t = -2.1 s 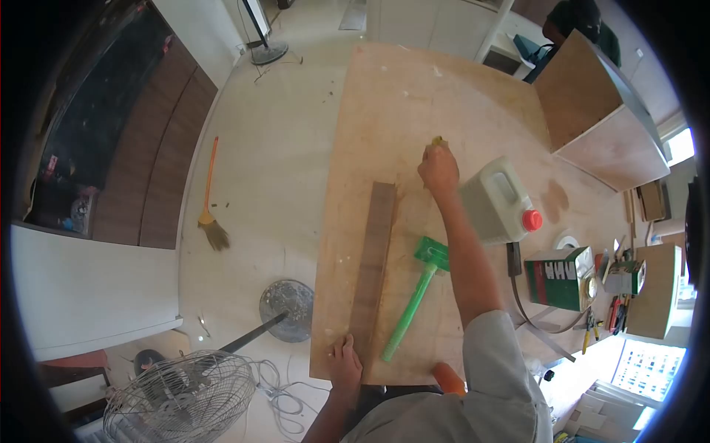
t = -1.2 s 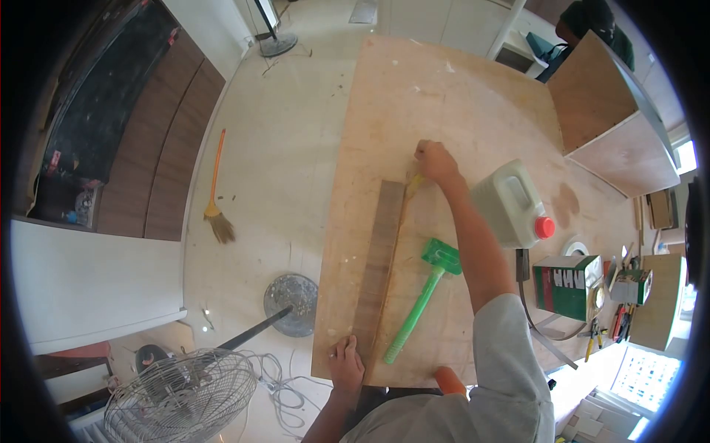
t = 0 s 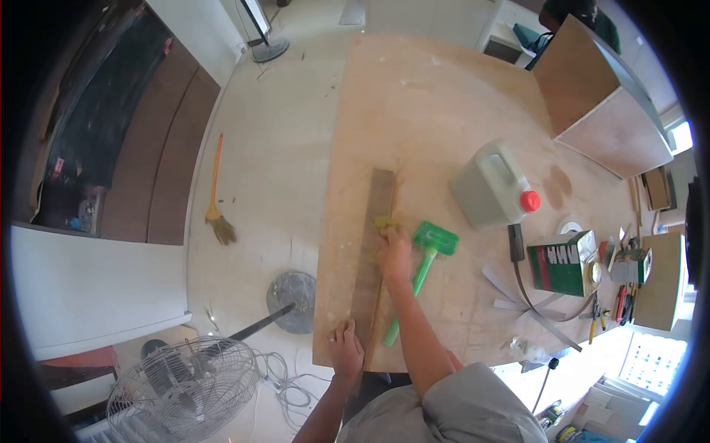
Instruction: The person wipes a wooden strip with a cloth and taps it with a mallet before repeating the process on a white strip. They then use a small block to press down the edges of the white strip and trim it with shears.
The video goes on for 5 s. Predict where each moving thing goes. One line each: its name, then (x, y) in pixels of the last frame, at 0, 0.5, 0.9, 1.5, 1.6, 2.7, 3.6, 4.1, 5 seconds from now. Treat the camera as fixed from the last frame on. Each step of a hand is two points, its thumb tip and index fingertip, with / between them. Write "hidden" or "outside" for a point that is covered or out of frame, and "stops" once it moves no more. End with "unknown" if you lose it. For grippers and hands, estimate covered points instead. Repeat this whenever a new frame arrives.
long wooden strip with brown and white faces: (371, 269) (372, 265) (369, 278) (363, 310) (365, 308) (337, 310) (339, 291) (341, 297) (341, 263)
yellow cloth: (384, 229) (388, 174) (380, 251) (369, 380) (381, 385) (373, 382) (335, 366) (381, 341) (343, 287)
left hand: (354, 335)/(352, 320) (354, 336)/(353, 322) (353, 337)/(351, 324) (362, 403)/(351, 386) (362, 394)/(347, 377) (331, 386)/(323, 369) (334, 391)/(321, 371) (330, 389)/(325, 376) (345, 351)/(318, 325)
right hand: (380, 236)/(386, 229) (389, 178)/(391, 175) (381, 269)/(379, 257) (367, 389)/(370, 376) (383, 391)/(385, 380) (365, 390)/(372, 376) (338, 381)/(328, 373) (372, 353)/(377, 339) (336, 305)/(329, 291)

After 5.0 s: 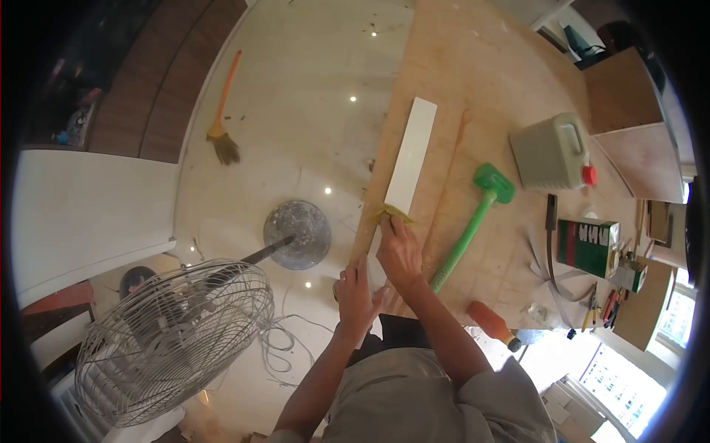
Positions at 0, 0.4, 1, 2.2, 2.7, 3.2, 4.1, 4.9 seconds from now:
long wooden strip with brown and white faces: (402, 186) (400, 192) (396, 207) (414, 201) (411, 203) (406, 203) (383, 219) (374, 230)
yellow cloth: (394, 215) (393, 217) (480, 261) stops
green mallet: (479, 212) (479, 212) (478, 210) (419, 221) (429, 233) (428, 250) (417, 268) (404, 302)
left hand: (387, 290)/(363, 255) (385, 291)/(362, 257) (384, 293)/(362, 266) (386, 289)/(379, 254) (384, 285)/(376, 254) (383, 286)/(371, 251) (366, 331)/(347, 305) (361, 328)/(355, 316)
right hand: (389, 234)/(384, 215) (396, 237)/(384, 222) (447, 245)/(470, 237) (432, 285)/(442, 282) (429, 299)/(433, 293) (423, 316)/(428, 309) (409, 302)/(418, 293) (400, 332)/(406, 331)

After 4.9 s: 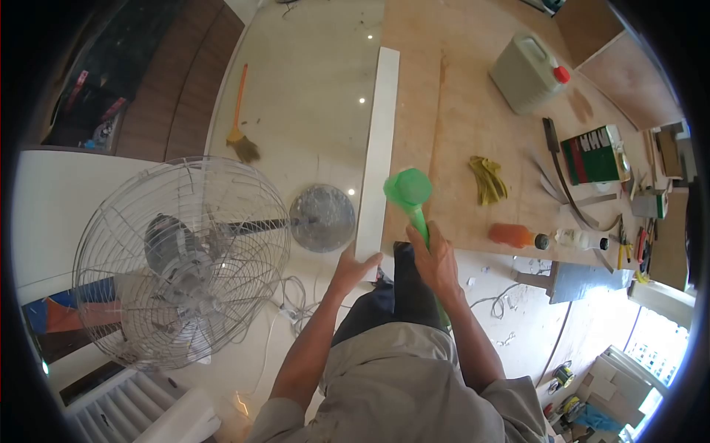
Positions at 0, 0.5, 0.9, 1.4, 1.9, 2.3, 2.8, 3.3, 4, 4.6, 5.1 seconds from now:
long wooden strip with brown and white faces: (378, 155) (380, 149) (385, 148) (393, 151) (380, 160) (383, 159) (391, 161) (407, 137) (414, 126) (413, 136) (413, 139)
green mallet: (417, 216) (399, 219) (410, 217) (407, 225) (447, 267) (441, 253) (440, 250) (452, 249) (459, 237) (434, 248) (431, 255)
left hand: (379, 256)/(373, 247) (386, 255)/(369, 250) (386, 257)/(367, 246) (385, 257)/(367, 241) (379, 261)/(375, 254) (382, 260)/(379, 250) (362, 235)/(391, 242) (398, 227)/(385, 220) (410, 221)/(393, 217) (416, 141)/(404, 107) (415, 141)/(405, 106)
right hand: (413, 230)/(421, 235) (397, 239)/(412, 236) (404, 239)/(419, 235) (409, 248)/(421, 241) (442, 278)/(449, 287) (439, 264)/(445, 273) (437, 260)/(444, 271) (448, 258)/(451, 274) (457, 243)/(460, 254) (427, 250)/(437, 246) (420, 261)/(426, 261)

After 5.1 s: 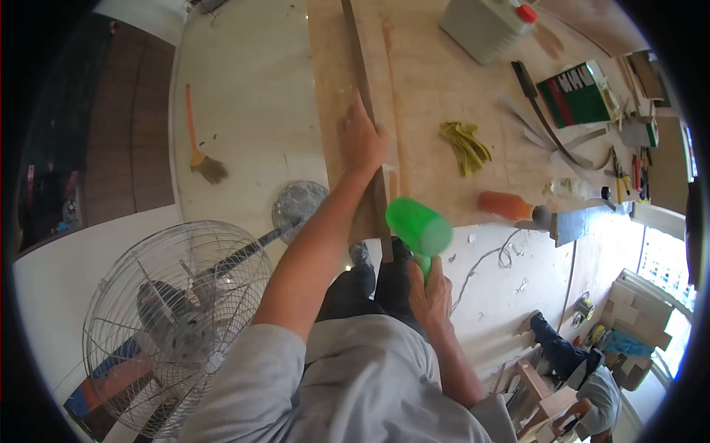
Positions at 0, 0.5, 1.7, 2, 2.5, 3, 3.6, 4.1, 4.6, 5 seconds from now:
long wooden strip with brown and white faces: (371, 124) (377, 126) (372, 109) (376, 114) (378, 123) (377, 121) (377, 119) (376, 117) (375, 112) (376, 109)
yellow cloth: (466, 146) (466, 146) (441, 161) (382, 240) (381, 250) (384, 224) (383, 252) (382, 205) (386, 174) (380, 193)
green mallet: (422, 249) (417, 276) (429, 123) stops
left hand: (374, 125)/(352, 90) (380, 124)/(359, 91) (383, 124)/(362, 90) (378, 126)/(376, 85) (382, 127)/(377, 88) (383, 127)/(376, 86) (381, 125)/(375, 86) (382, 121)/(374, 84) (375, 127)/(350, 106) (402, 217)/(379, 187)
right hand: (410, 263)/(418, 259) (411, 290)/(423, 293) (441, 172)/(443, 158) (382, 244)/(395, 235) (385, 256)/(395, 247) (382, 225)/(389, 215) (385, 257)/(395, 248) (380, 205)/(387, 196) (384, 175)/(391, 169) (383, 191)/(391, 185)

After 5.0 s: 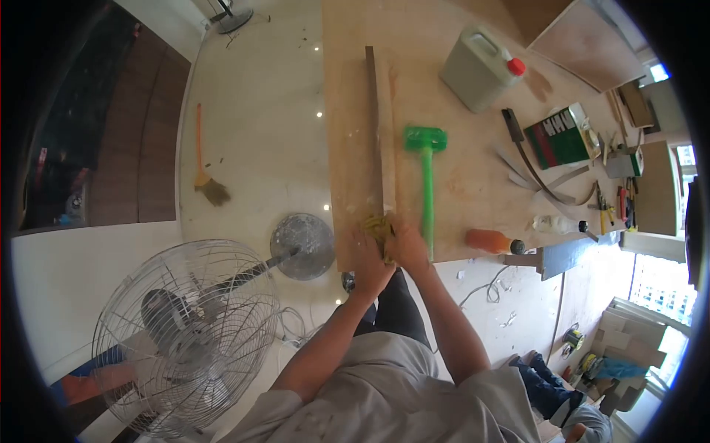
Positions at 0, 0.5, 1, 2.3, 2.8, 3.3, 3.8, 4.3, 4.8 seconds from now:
long wooden strip with brown and white faces: (378, 155) (377, 152) (376, 146) (371, 135) (373, 136) (373, 143) (359, 161) (356, 163) (365, 164)
yellow cloth: (378, 229) (383, 203) (383, 164) (369, 77) (367, 66) (375, 147) (464, 154) (476, 143) (476, 143)
left hand: (396, 251)/(377, 224) (385, 245)/(367, 219) (385, 246)/(366, 219) (388, 250)/(366, 223) (388, 251)/(368, 221) (383, 253)/(366, 221) (378, 259)/(375, 226) (346, 223)/(391, 208) (381, 225)/(407, 214)
right hand: (381, 228)/(388, 222) (377, 197)/(383, 194) (372, 153)/(377, 150) (364, 54)/(371, 59) (366, 47)/(370, 49) (373, 142)/(380, 138) (456, 173)/(477, 161) (417, 211)/(425, 209) (423, 188)/(427, 175)

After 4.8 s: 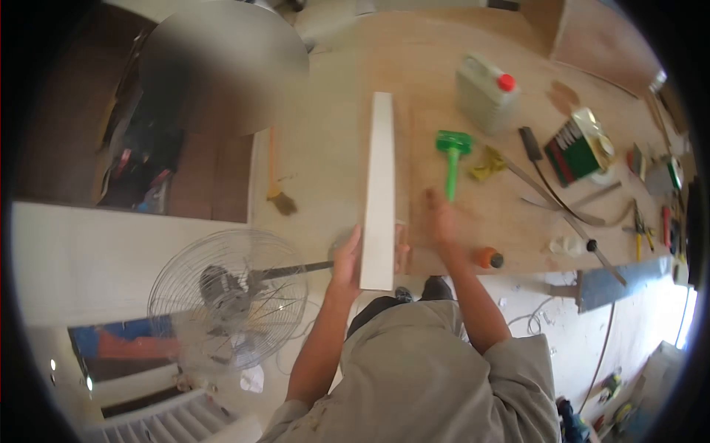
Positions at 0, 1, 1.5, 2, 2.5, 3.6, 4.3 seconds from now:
long wooden strip with brown and white faces: (379, 186) (391, 184) (371, 173) (394, 185) (397, 190) (397, 190) (398, 166)
left hand: (355, 228)/(385, 223) (406, 264)/(396, 247) (411, 263)/(375, 252) (462, 313)/(445, 298) (498, 360)/(478, 357) (453, 232)/(438, 218) (405, 232)/(386, 222)
right hand: (421, 206)/(429, 195) (476, 394)/(477, 392) (631, 293)/(627, 299) (670, 203)/(670, 202) (659, 176)/(660, 172) (663, 298)/(665, 293) unknown

